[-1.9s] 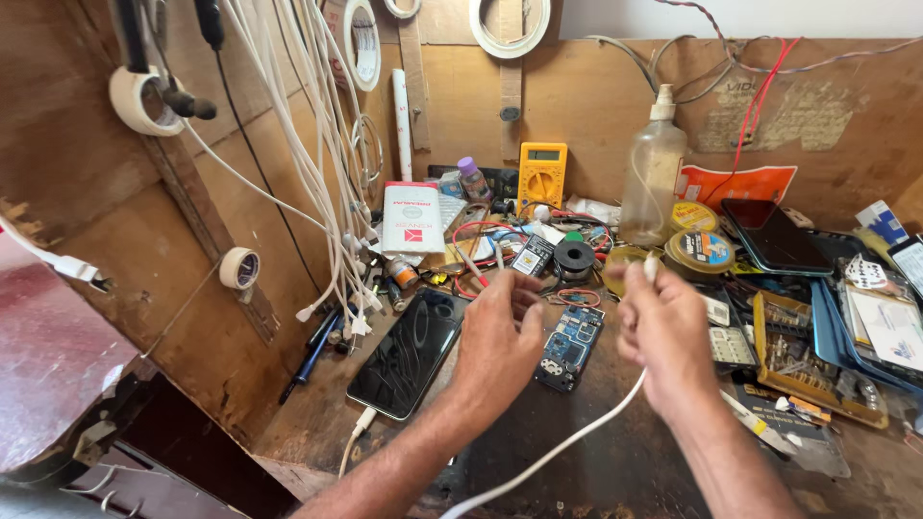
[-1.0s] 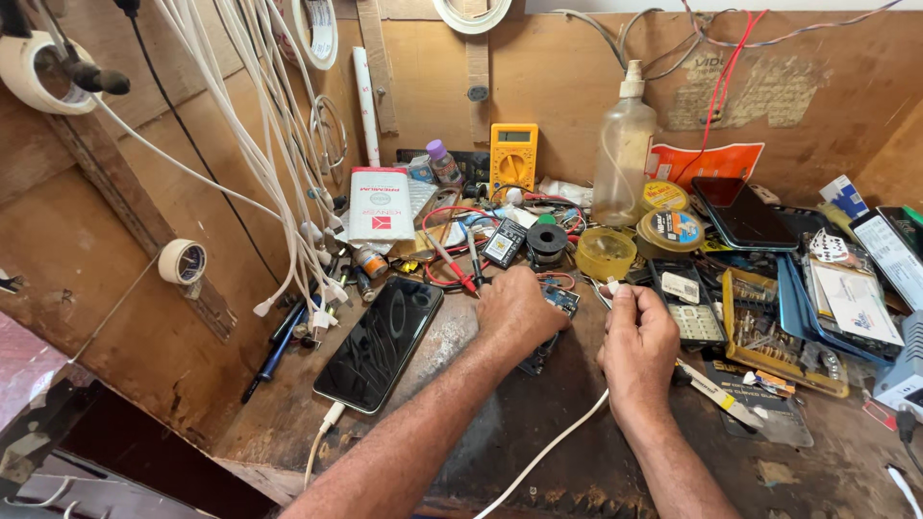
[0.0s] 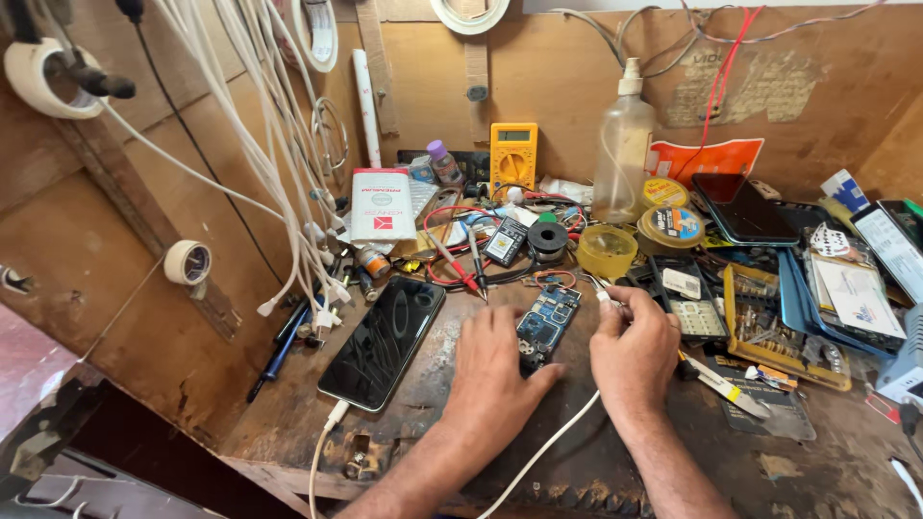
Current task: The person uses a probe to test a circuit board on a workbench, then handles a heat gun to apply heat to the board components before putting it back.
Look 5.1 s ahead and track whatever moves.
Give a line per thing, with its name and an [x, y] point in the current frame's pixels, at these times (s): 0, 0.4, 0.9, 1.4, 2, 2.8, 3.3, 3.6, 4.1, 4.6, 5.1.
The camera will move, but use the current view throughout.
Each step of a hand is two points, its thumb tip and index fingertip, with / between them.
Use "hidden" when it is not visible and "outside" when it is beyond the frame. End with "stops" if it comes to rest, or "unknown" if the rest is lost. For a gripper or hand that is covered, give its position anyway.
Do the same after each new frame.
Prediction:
white charging cable: [571, 422] [578, 422] [579, 423] [552, 356] [393, 353] [401, 357] [410, 355] [407, 367] [401, 319] stops
blue phone circuit board: [545, 324] [535, 315] [529, 315] [520, 310] stops
red multimeter probe: [456, 267] [456, 267] [456, 267] [456, 267] [456, 267] [465, 226] [540, 234] [547, 235] [514, 248] [448, 252] [449, 242]
black multimeter probe: [477, 262] [477, 262] [477, 262] [477, 262] [467, 252] [458, 225] [545, 221] [554, 230] [533, 248] [561, 231] [520, 152]
left hand: [553, 369]/[518, 312] [509, 344]/[496, 284] [508, 345]/[488, 288] [556, 376]/[544, 338] [379, 219]/[390, 188] [383, 242]/[385, 202] [413, 261]/[420, 232] [432, 253]/[418, 213] [520, 263]/[517, 259] [455, 252]/[443, 238] [468, 260]/[447, 234]
right hand: [604, 305]/[610, 296] [599, 307]/[603, 301] [590, 304]/[598, 306] [563, 256]/[571, 249] [480, 265]/[487, 260] [460, 247]/[476, 246] [535, 236]/[535, 250] [543, 251]/[541, 262] [531, 281]/[534, 270] [562, 244]/[548, 249] [511, 183]/[510, 191]

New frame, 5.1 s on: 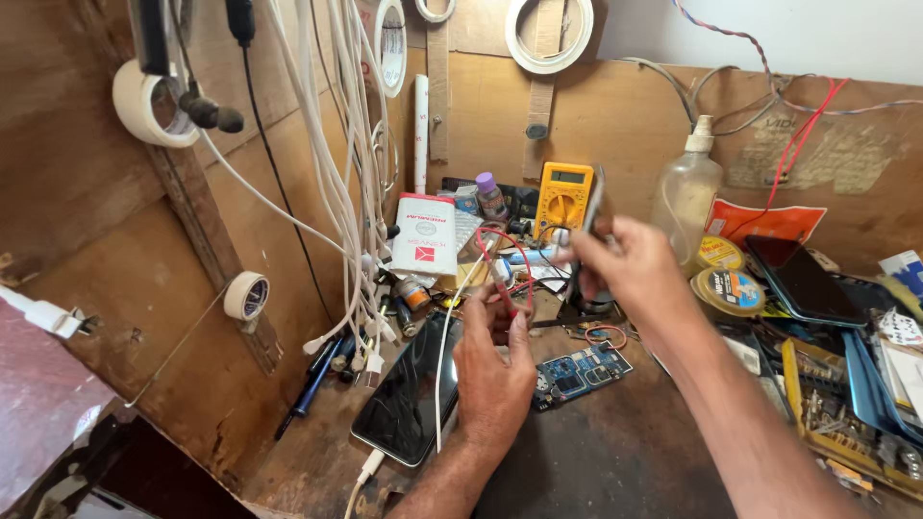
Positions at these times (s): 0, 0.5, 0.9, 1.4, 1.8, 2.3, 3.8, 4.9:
blue phone circuit board: [580, 373] [580, 373] [580, 373] [580, 373] [580, 373] [610, 362] [606, 405] [601, 403]
red multimeter probe: [506, 298] [524, 320] [525, 324] [520, 324] [518, 319] [590, 322] [549, 310] [548, 318]
black multimeter probe: [591, 213] [644, 326] [659, 348] [650, 263] [635, 311] [607, 160] [663, 318] [664, 326]
left hand: [520, 318]/[500, 286] [540, 330]/[526, 312] [541, 328]/[529, 316] [533, 326]/[525, 311] [533, 326]/[527, 311] [595, 342]/[603, 334] [549, 332]/[553, 329] [552, 344]/[553, 337]
right hand: [574, 241]/[569, 248] [619, 344]/[616, 327] [620, 356]/[622, 348] [619, 275]/[621, 272] [603, 319]/[598, 314] [581, 180]/[569, 204] [645, 335]/[638, 351] [646, 341]/[636, 366]

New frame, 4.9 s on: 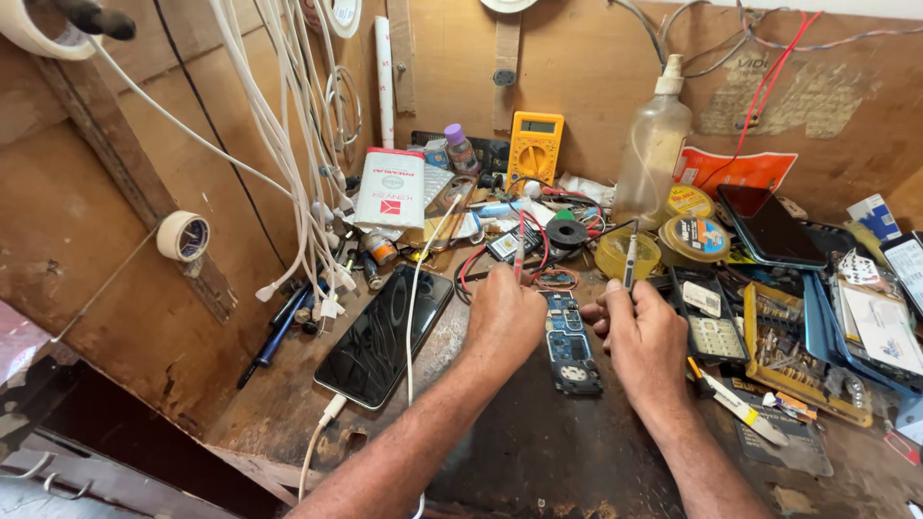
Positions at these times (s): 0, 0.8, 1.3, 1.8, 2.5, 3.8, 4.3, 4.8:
red multimeter probe: [519, 265] [504, 255] [486, 269] [500, 272] stops
black multimeter probe: [630, 267] [631, 263] [622, 279] [619, 285] stops
left hand: [523, 291]/[525, 284] [502, 259]/[525, 263] [505, 271]/[494, 262] [521, 276]/[505, 270] stops
right hand: [613, 283]/[605, 308] [625, 270]/[598, 288] [596, 288]/[591, 277] [583, 291]/[580, 290] stops

